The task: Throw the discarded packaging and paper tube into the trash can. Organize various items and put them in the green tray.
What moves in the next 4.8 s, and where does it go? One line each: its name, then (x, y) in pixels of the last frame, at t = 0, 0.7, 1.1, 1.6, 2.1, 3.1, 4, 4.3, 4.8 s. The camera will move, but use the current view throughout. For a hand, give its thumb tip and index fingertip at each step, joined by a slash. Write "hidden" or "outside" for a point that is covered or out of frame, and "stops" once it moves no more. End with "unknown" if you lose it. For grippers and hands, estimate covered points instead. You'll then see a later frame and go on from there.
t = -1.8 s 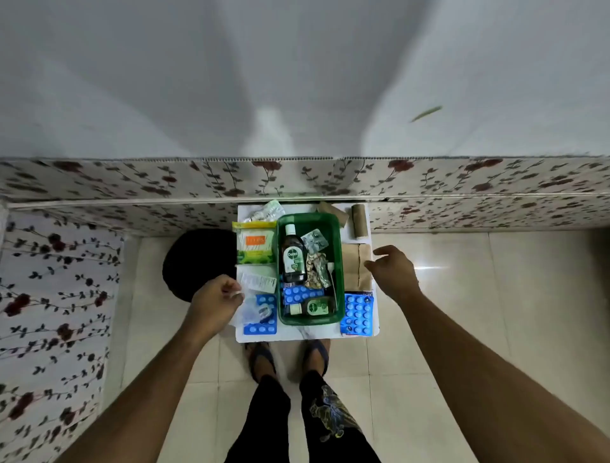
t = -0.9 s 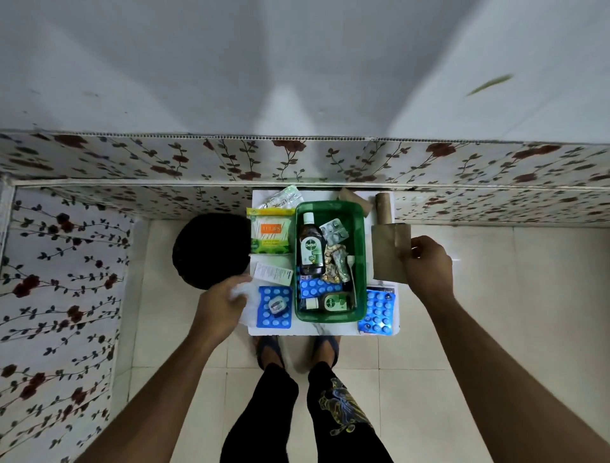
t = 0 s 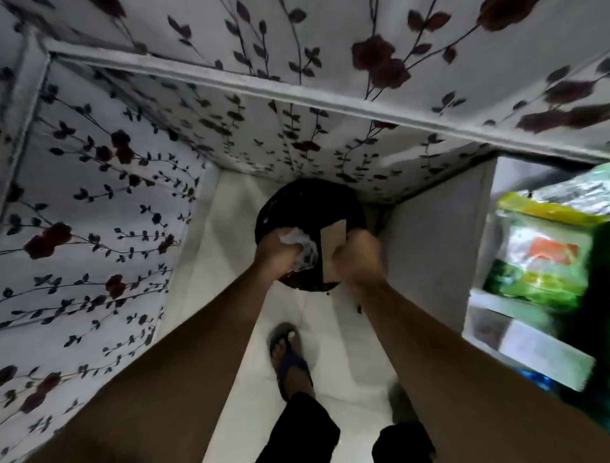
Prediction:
white and green medicine box: (539, 351) (539, 351) (539, 351) (533, 349) outside outside stops
small blue balm jar: (533, 424) (533, 424) (533, 424) (533, 424) (533, 424) (533, 424) (520, 413) (542, 417) outside
left hand: (302, 240)/(297, 235) (332, 255)/(334, 248) (547, 350)/(553, 308) (503, 366)/(528, 320) outside outside (541, 453)/(532, 398) (564, 445)/(551, 390) outside
right hand: (340, 245)/(338, 250) (406, 258)/(407, 233) outside outside outside outside outside outside outside

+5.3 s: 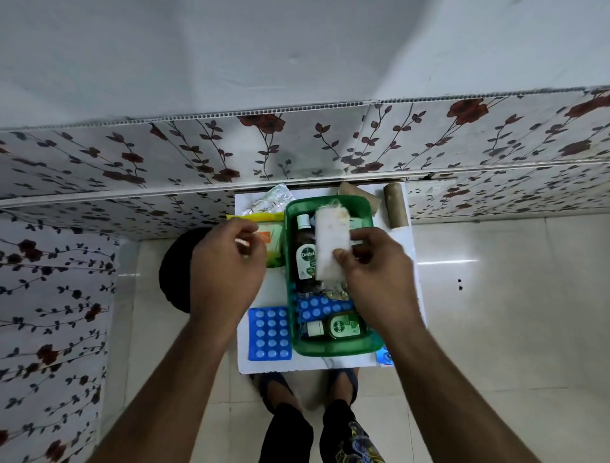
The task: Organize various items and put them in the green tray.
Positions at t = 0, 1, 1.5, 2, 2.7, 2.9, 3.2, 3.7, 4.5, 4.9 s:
white gauze roll: (332, 242) (300, 253) stops
blue pill blister pack: (270, 333) (264, 334) (252, 330) (338, 309) (354, 317) (339, 318) stops
brown bandage roll: (396, 204) (396, 204) (392, 208) (427, 237) (384, 264) (334, 300) (307, 307) (309, 313) stops
Tulips cotton swab packet: (265, 239) (265, 239) (265, 239) (265, 239) (265, 239) (265, 239) (265, 239) (265, 239) (260, 239) (238, 244)
blue pill blister pack: (384, 356) (384, 356) (384, 356) (384, 356) (384, 356) (384, 356) (384, 356) (392, 343) (401, 329) (414, 324)
left hand: (253, 239)/(256, 231) (275, 332)/(246, 310) (255, 329)/(243, 319) (318, 297)/(331, 278) (324, 304)/(337, 274) (266, 286)/(280, 271) (240, 289)/(247, 279) (251, 290)/(256, 281) (267, 275)/(254, 220) (252, 274)/(225, 229)
right hand: (336, 249)/(340, 237) (403, 212)/(419, 205) (392, 193)/(393, 226) (423, 243)/(424, 243) (383, 277)/(382, 277) (335, 305)/(340, 316) (305, 308)/(321, 327) (342, 298)/(346, 303) (394, 331)/(421, 310) (426, 314)/(434, 309)

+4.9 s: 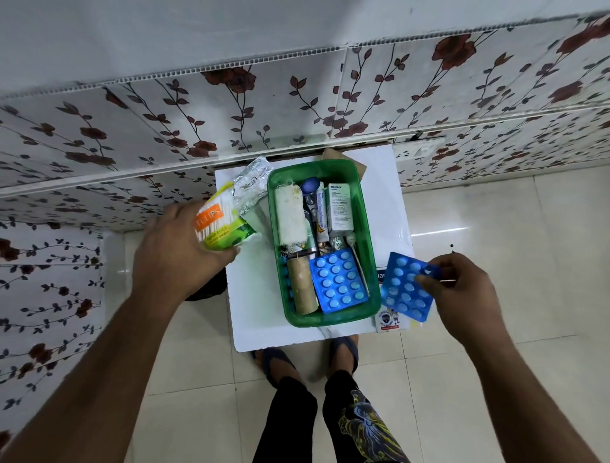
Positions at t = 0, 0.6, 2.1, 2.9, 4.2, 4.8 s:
Tulips cotton swab packet: (221, 220) (317, 200) (321, 197) stops
blue pill blister pack: (409, 286) (336, 275) (316, 266) stops
silver foil pill strips: (250, 183) (250, 183) (250, 187) (340, 254) (346, 269) (355, 267)
brown bandage roll: (344, 160) (344, 160) (343, 156) (408, 189) (374, 235) (328, 274)
left hand: (239, 250)/(205, 205) (320, 236)/(304, 176) (251, 201)/(233, 185) (339, 264)/(326, 247) (340, 255)/(337, 236) (244, 256)/(251, 251)
right hand: (420, 276)/(428, 270) (348, 265)/(347, 245) (349, 160)/(348, 166) (416, 189)/(410, 187) (377, 234)/(376, 239) (320, 273)/(343, 293)

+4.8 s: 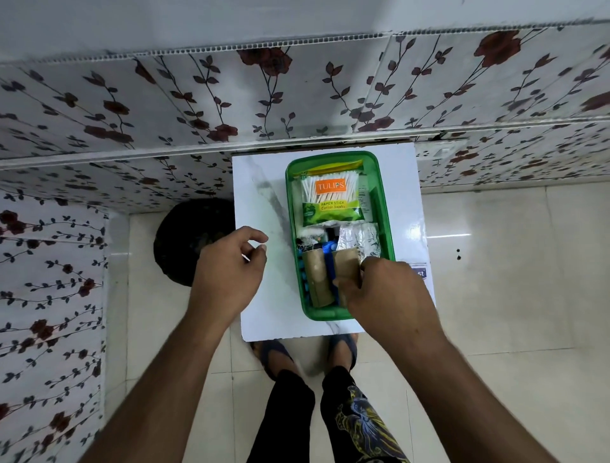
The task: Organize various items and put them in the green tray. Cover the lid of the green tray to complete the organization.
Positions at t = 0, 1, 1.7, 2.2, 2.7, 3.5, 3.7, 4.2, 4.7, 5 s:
brown bandage roll: (347, 269) (364, 278) (364, 278) (364, 278) (364, 278) (364, 278) (364, 278) hidden hidden hidden
Hansaplast plaster packet: (418, 274) (479, 274) (328, 198) (325, 202) (322, 200) (322, 200) (322, 200) (322, 200) hidden hidden
Hansaplast plaster packet: hidden (425, 298) (408, 296) (474, 266) (330, 265) (333, 270) (333, 270) (333, 270) hidden hidden
green plastic tray: (340, 235) (340, 235) (340, 235) (340, 235) (340, 235) (343, 236) (352, 233) (401, 231) (359, 230) (359, 230)
green lid with yellow label: hidden hidden hidden hidden hidden hidden (293, 242) (295, 242) (319, 227) (332, 235)
left hand: (261, 245)/(269, 240) (467, 232)/(464, 198) (314, 203)/(299, 159) (319, 210)/(310, 180) (263, 237)/(267, 211) (285, 244)/(291, 238) (295, 238)/(297, 248) (273, 236)/(270, 245) (368, 238)/(333, 224) (376, 227)/(345, 214)
right hand: (339, 268)/(360, 289) (486, 276)/(492, 280) (409, 298)/(424, 286) (496, 274)/(489, 265) (335, 276)/(350, 244) (384, 245)/(384, 235) (402, 245)/(398, 244) (442, 252)/(433, 240) (392, 248)/(378, 248) (420, 249)/(405, 245)

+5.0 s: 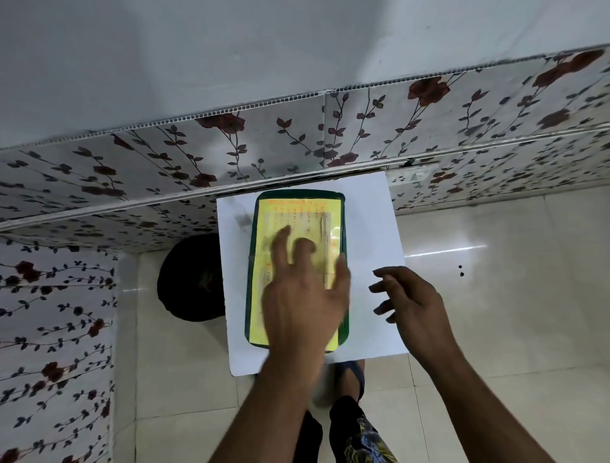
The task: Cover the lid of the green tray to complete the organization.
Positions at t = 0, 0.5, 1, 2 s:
green lid with yellow label: (297, 270) (306, 271) stops
left hand: (337, 260)/(310, 249) (283, 258)/(270, 243) (272, 184)/(284, 201) (299, 345)/(289, 308)
right hand: (389, 276)/(375, 273) (338, 262)/(339, 248) (341, 188)/(326, 205) (330, 343)/(339, 280)

